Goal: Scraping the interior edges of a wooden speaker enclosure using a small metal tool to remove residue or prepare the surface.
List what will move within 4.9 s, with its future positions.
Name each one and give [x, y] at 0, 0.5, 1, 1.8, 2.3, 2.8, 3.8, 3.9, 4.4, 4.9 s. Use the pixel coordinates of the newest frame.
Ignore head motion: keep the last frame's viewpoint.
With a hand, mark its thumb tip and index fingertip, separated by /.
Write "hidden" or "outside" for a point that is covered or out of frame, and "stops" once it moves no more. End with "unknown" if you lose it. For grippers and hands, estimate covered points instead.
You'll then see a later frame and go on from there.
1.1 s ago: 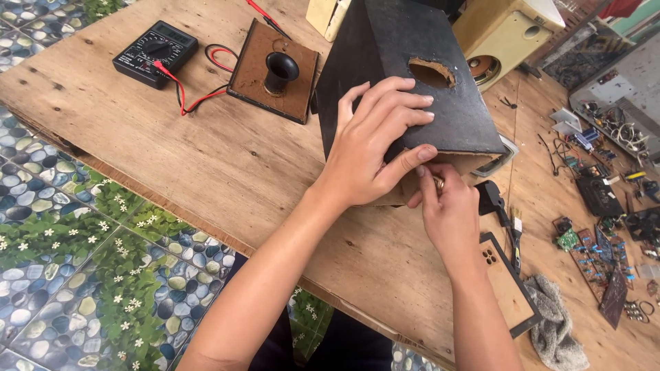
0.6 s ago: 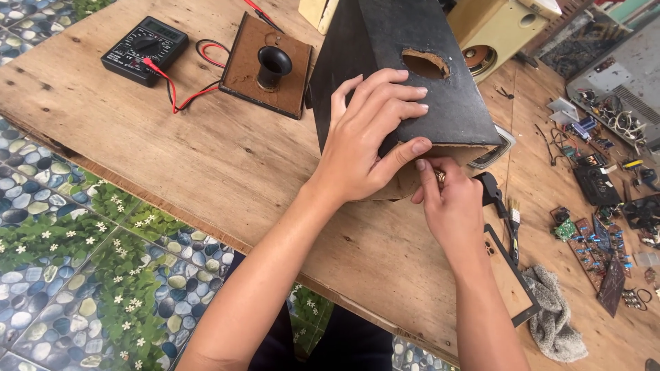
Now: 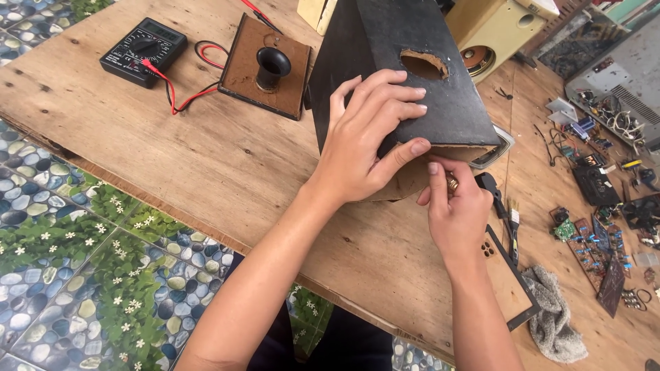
black wooden speaker enclosure: [403, 91] [404, 91] [407, 92] [405, 90] [404, 86] [407, 89] [429, 113] [429, 114] [430, 118] [418, 121]
small metal scraping tool: [450, 180] [449, 179] [440, 180] [434, 178] [433, 179] [435, 182] [430, 220] [427, 214] [418, 210] [421, 208]
right hand: [433, 166]/[431, 165] [430, 168]/[431, 169] [420, 171]/[420, 173] [415, 168]/[414, 172] [416, 169]/[412, 172] [419, 171]/[414, 171] [428, 229]/[428, 214] [419, 215]/[423, 199] [409, 210]/[411, 197] [415, 213]/[415, 197]

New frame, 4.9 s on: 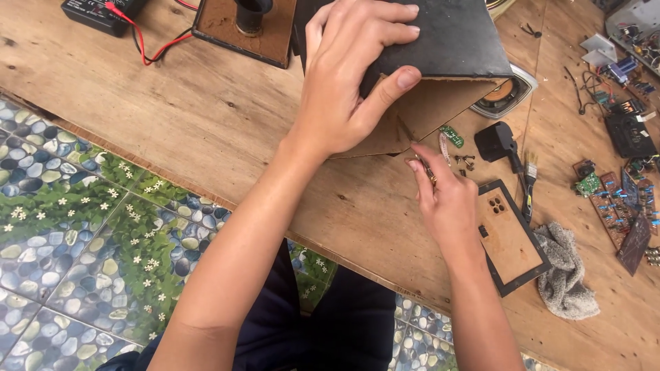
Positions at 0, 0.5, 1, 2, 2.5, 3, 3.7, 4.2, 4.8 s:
black wooden speaker enclosure: [404, 46] [407, 43] [419, 41] [425, 43] [448, 54] [446, 52] [440, 53] [434, 51] [407, 41]
small metal scraping tool: [421, 162] [419, 166] [413, 166] [422, 170] [365, 154] [385, 168] [384, 172] [385, 170] [383, 202]
left hand: [412, 70]/[413, 42] [413, 70]/[414, 41] [417, 70]/[416, 41] [416, 68]/[415, 39] [425, 70]/[420, 39] [423, 70]/[417, 38] [421, 70]/[418, 38] [419, 69]/[416, 38] [409, 68]/[410, 40]
right hand: [413, 167]/[414, 150] [412, 176]/[409, 159] [408, 179]/[409, 160] [416, 177]/[415, 157] [353, 152]/[353, 138] [380, 168]/[372, 159] [382, 170]/[376, 165] [382, 169]/[378, 162] [374, 208]/[385, 186]

